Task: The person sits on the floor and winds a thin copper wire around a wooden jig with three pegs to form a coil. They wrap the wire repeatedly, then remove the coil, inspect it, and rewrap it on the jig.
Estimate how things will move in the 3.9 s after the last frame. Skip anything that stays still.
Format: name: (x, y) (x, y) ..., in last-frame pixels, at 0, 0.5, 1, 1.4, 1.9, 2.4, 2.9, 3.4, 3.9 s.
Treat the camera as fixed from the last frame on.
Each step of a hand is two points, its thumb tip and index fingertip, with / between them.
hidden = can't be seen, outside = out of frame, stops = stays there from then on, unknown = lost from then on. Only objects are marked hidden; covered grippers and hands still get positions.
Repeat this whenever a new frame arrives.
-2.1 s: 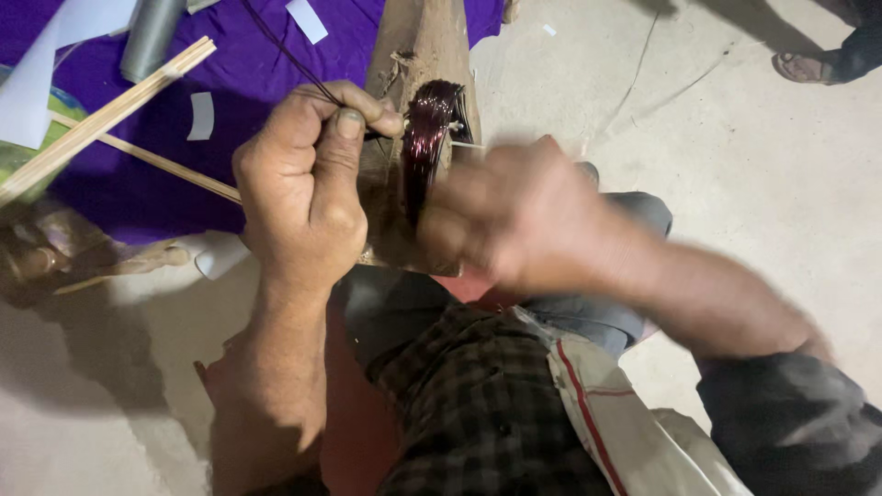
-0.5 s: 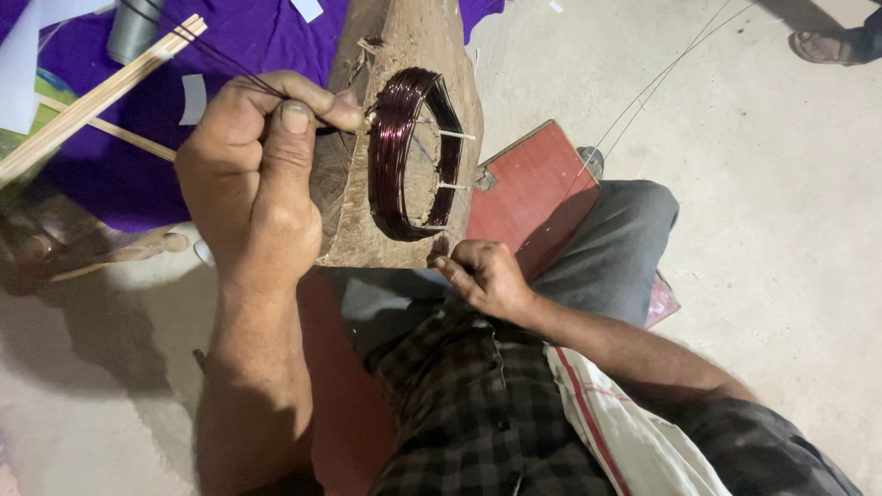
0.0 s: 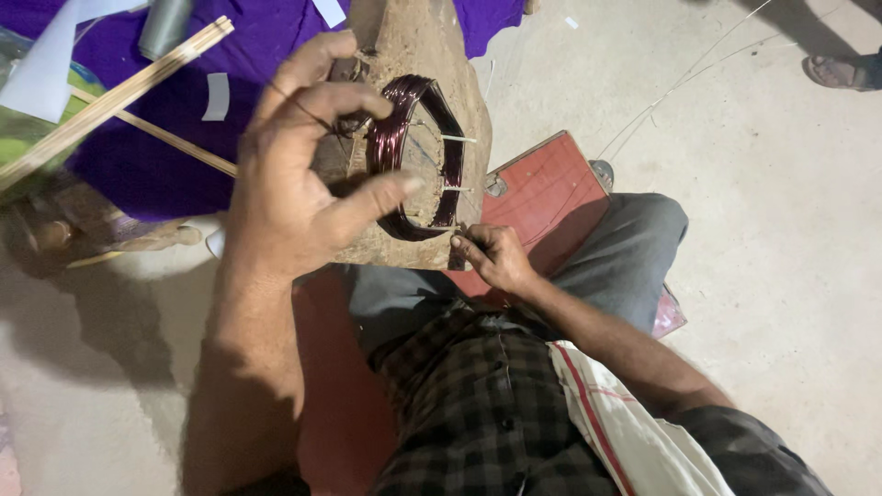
wooden jig board with pegs: (407, 145) (403, 146) (431, 146) (438, 145) (437, 136) (446, 145) (443, 137) (445, 142) (440, 144)
copper wire coil: (415, 157) (402, 160) (429, 160) (432, 163) (429, 160) (439, 166) (434, 163) stops
loose thin copper wire: (620, 135) (674, 143) (595, 148) (717, 204) (673, 167) (625, 133) (606, 125) (751, 228) (628, 149)
left hand: (406, 180)/(374, 119) (395, 186)/(376, 75) (428, 193)/(440, 97) (420, 171)/(429, 122) (414, 169)/(426, 115) (427, 171)/(446, 121) (424, 174)/(442, 61) (431, 170)/(448, 121) (414, 191)/(426, 117)
right hand: (456, 241)/(469, 252) (575, 180)/(571, 191) (719, 180)/(697, 203) (780, 176)/(744, 210) (743, 164)/(725, 191) (527, 150)/(543, 110) (516, 140)/(509, 140) (662, 150)/(639, 166) (826, 216)/(803, 194)

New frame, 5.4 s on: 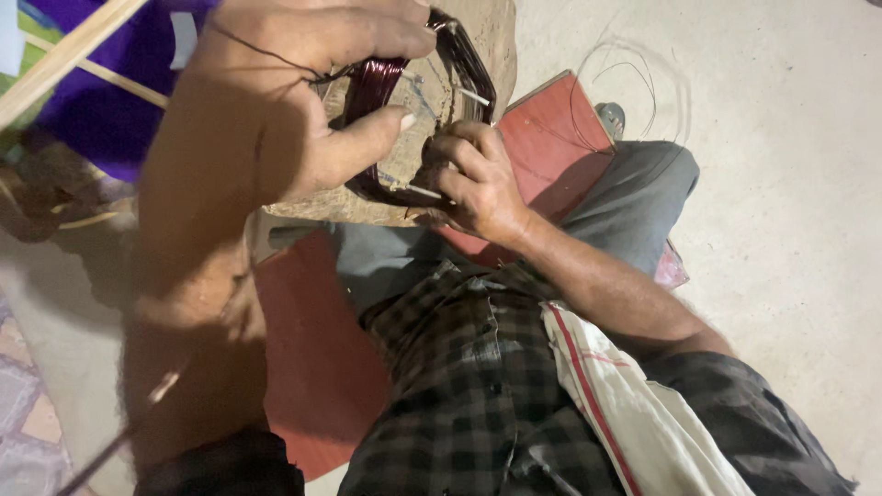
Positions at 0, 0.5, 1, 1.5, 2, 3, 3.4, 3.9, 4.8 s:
wooden jig board with pegs: hidden hidden (489, 114) hidden (403, 98) (384, 226) (353, 220) stops
copper wire coil: (418, 110) (430, 121) (454, 147) (476, 144) (676, 70) (458, 176) (441, 187) (453, 194) (464, 173)
left hand: (389, 114)/(407, 51) (412, 123)/(436, 52) (432, 135)/(474, 44) (431, 101)/outside (357, 116)/(324, 5) (284, 261)/(255, 210) (339, 164)/(371, 151) (419, 162)/(417, 148) (473, 258)/(464, 270)
right hand: (414, 217)/(438, 175) (469, 91)/(488, 39) (472, 69)/(463, 34) (475, 46)/(485, 21) outside (472, 102)/(462, 101) (445, 121)/(439, 119) (441, 139)/(439, 133) (478, 115)/(473, 114)

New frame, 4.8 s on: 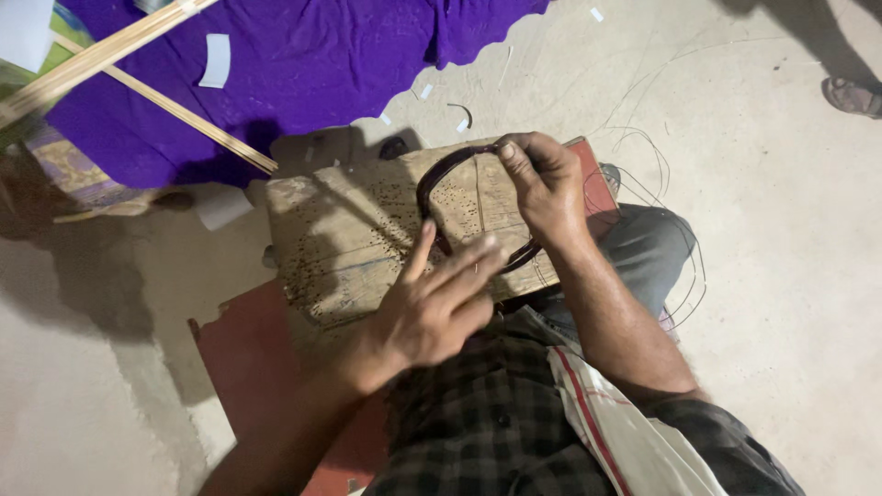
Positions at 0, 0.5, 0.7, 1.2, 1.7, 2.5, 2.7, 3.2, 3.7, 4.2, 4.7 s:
wooden jig board with pegs: (400, 234) (400, 234) (400, 234) (400, 234) (410, 235) (456, 174) (442, 208) (468, 192) (480, 153) (494, 170) (480, 163)
copper wire coil: (480, 207) (469, 218) (474, 217) (459, 226) (524, 177) outside (422, 2) (430, 65) (418, 72) (448, 62) (412, 35)
loose thin copper wire: (659, 207) (659, 207) (659, 207) (659, 207) (659, 207) (659, 207) (659, 207) (659, 207) (659, 207) (695, 153) (668, 146)
left hand: (485, 288)/(473, 300) (452, 200)/(434, 158) (442, 182)/(442, 148) (212, 190)/(187, 205) (304, 291)/(291, 267) (412, 192)/(381, 95) (437, 201)/(401, 148) (452, 177)/(368, 129) (450, 135)/(429, 105) (465, 98)/(424, 117) (464, 63)/(403, 118)
right hand: (500, 155)/(494, 154) (483, 165)/(476, 165) (479, 174)/(476, 169) (466, 189)/(468, 181) (570, 127)/(563, 125) (509, 53)/outside (438, 169)/(510, 71) (474, 166)/(502, 95) (475, 110)/(517, 28) (485, 98)/(501, 84) (486, 96)/(484, 81)

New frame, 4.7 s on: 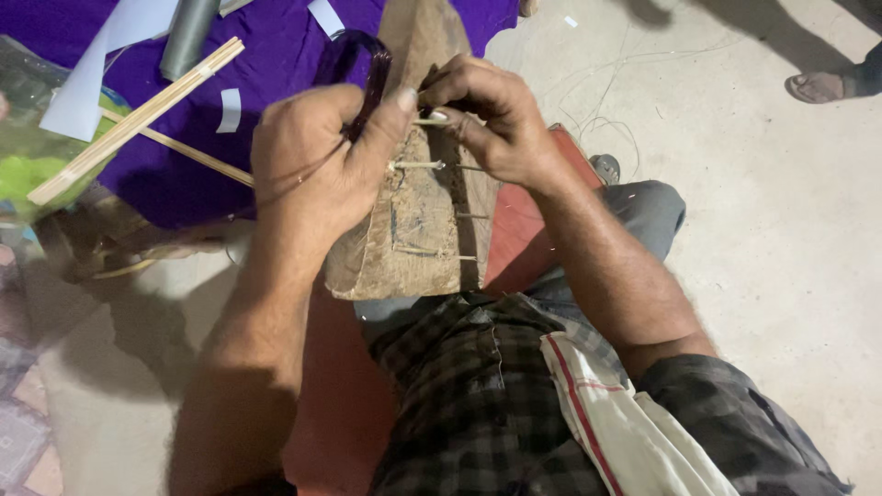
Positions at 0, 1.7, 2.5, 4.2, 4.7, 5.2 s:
wooden jig board with pegs: (416, 172) (418, 189) (432, 182) (429, 179) (429, 169) (422, 181)
copper wire coil: (354, 83) (373, 100) (393, 90) (376, 85) (378, 75) (363, 92)
copper wire coil: hidden (438, 185) (449, 181) (444, 181) (447, 169) (437, 176)
loose thin copper wire: (599, 131) (632, 134) hidden (646, 92) (642, 106) (633, 124)
left hand: (400, 96)/(363, 150) (396, 92)/(382, 121) (415, 88)/(390, 125) (399, 79)/(377, 122) (399, 79)/(378, 114) (388, 82)/(371, 128)
right hand: (433, 119)/(429, 107) (495, 149)/(506, 160) (489, 78)/(503, 75) (459, 318)/(467, 312) (510, 188)/(491, 180) (459, 79)/(470, 68)

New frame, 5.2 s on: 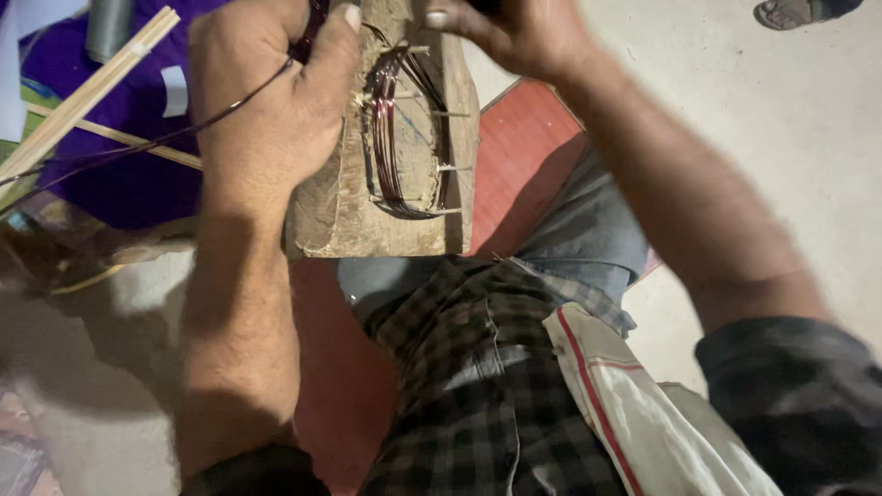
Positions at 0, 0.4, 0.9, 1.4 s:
wooden jig board with pegs: (393, 138) (398, 141) (408, 147) (405, 159)
copper wire coil: (311, 28) (316, 23) (353, 29) (364, 27)
copper wire coil: (409, 132) (410, 144) (440, 161) (440, 154)
loose thin copper wire: (622, 60) (613, 78) (674, 73) hidden
left hand: (341, 13)/(327, 74) (349, 19)/(324, 89) (387, 43)/(354, 100) (395, 42)/(357, 89)
right hand: (426, 15)/(438, 0) (465, 243)/(457, 210) (458, 277)/(457, 265) (465, 74)/(475, 48)

